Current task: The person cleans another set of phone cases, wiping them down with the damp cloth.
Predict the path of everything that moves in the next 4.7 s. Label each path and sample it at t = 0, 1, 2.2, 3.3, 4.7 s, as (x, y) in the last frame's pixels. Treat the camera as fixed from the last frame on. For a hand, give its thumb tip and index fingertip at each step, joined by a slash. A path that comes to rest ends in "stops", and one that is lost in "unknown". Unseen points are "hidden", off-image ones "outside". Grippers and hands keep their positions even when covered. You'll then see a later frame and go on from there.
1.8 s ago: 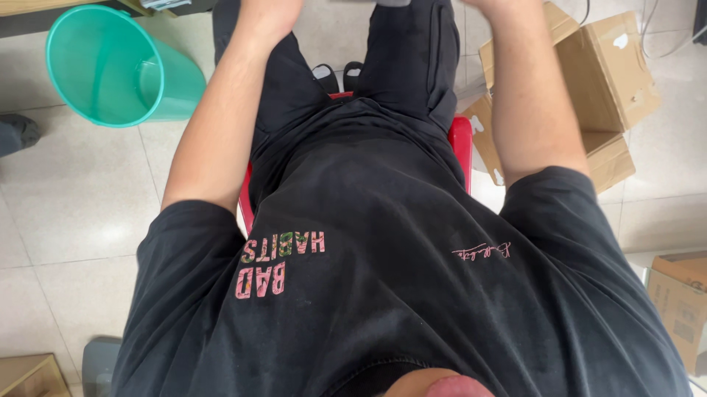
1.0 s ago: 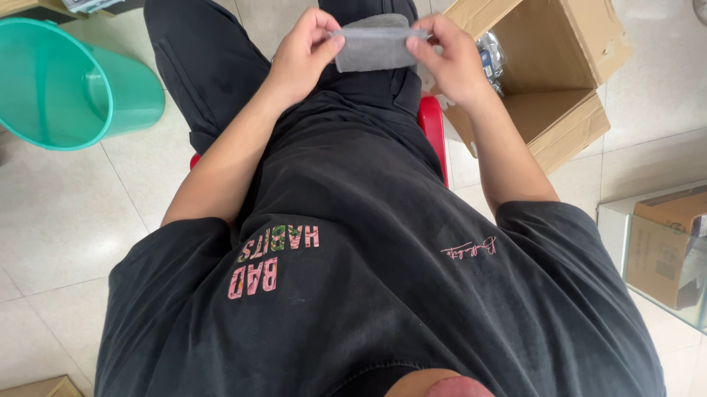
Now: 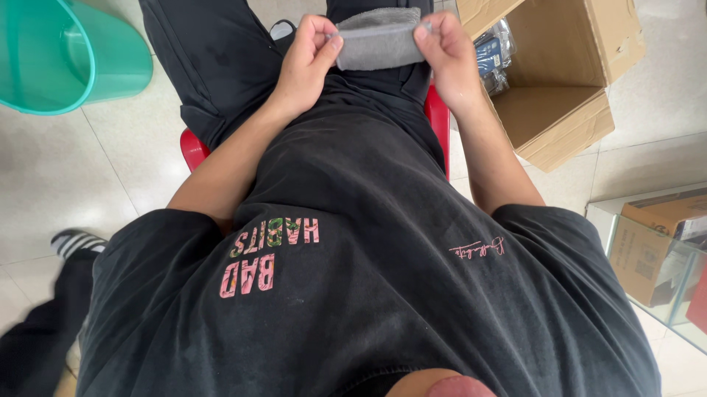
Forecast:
gray cleaning cloth: (379, 41) (376, 26) outside outside outside
left hand: (341, 45)/(336, 45) (347, 7)/outside outside outside outside
right hand: (420, 34)/(422, 40) (404, 6)/outside outside outside outside

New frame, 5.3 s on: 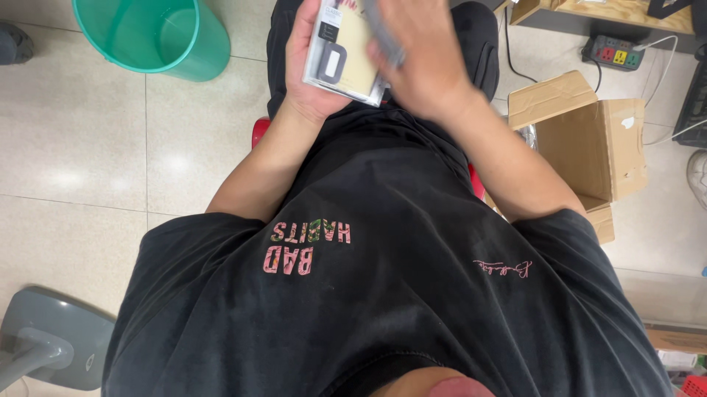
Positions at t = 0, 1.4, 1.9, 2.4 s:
gray cleaning cloth: (382, 31) (313, 91) (340, 32) (381, 8)
stack of packaged phone cases: (347, 46) (349, 35) (341, 58) (360, 54)
left hand: (324, 3)/(354, 5) (309, 3)/outside (326, 14)/(365, 3) (335, 11)/(370, 13)
right hand: (368, 54)/(369, 7) (319, 136)/(297, 90) (338, 47)/(337, 21) (358, 0)/outside

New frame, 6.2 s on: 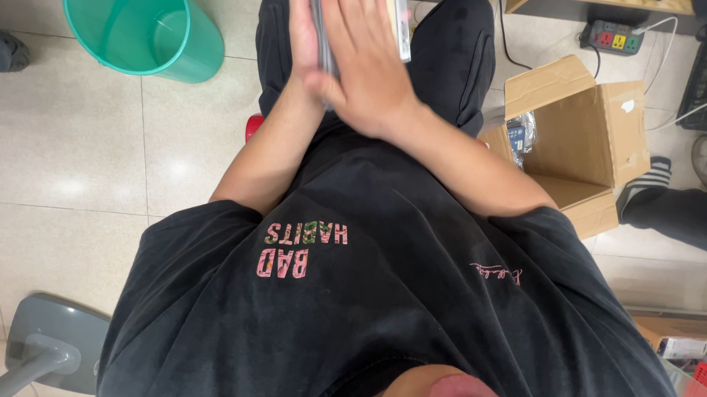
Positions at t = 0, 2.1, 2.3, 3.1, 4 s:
stack of packaged phone cases: (381, 28) (377, 58) (373, 63) (380, 82) (377, 74)
left hand: (307, 4)/outside (344, 9)/(376, 24) (341, 10)/(381, 9) (338, 18)/(392, 12) (339, 15)/(387, 12)

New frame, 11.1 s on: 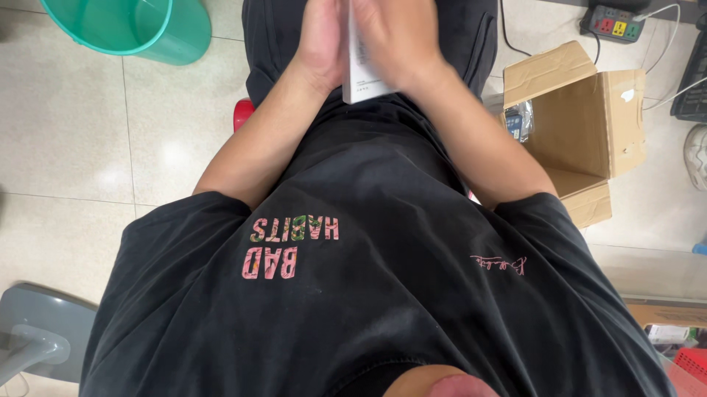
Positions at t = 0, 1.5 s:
stack of packaged phone cases: (367, 46) outside
left hand: outside/(364, 2) outside
right hand: (349, 9)/(358, 12) (328, 74)/outside

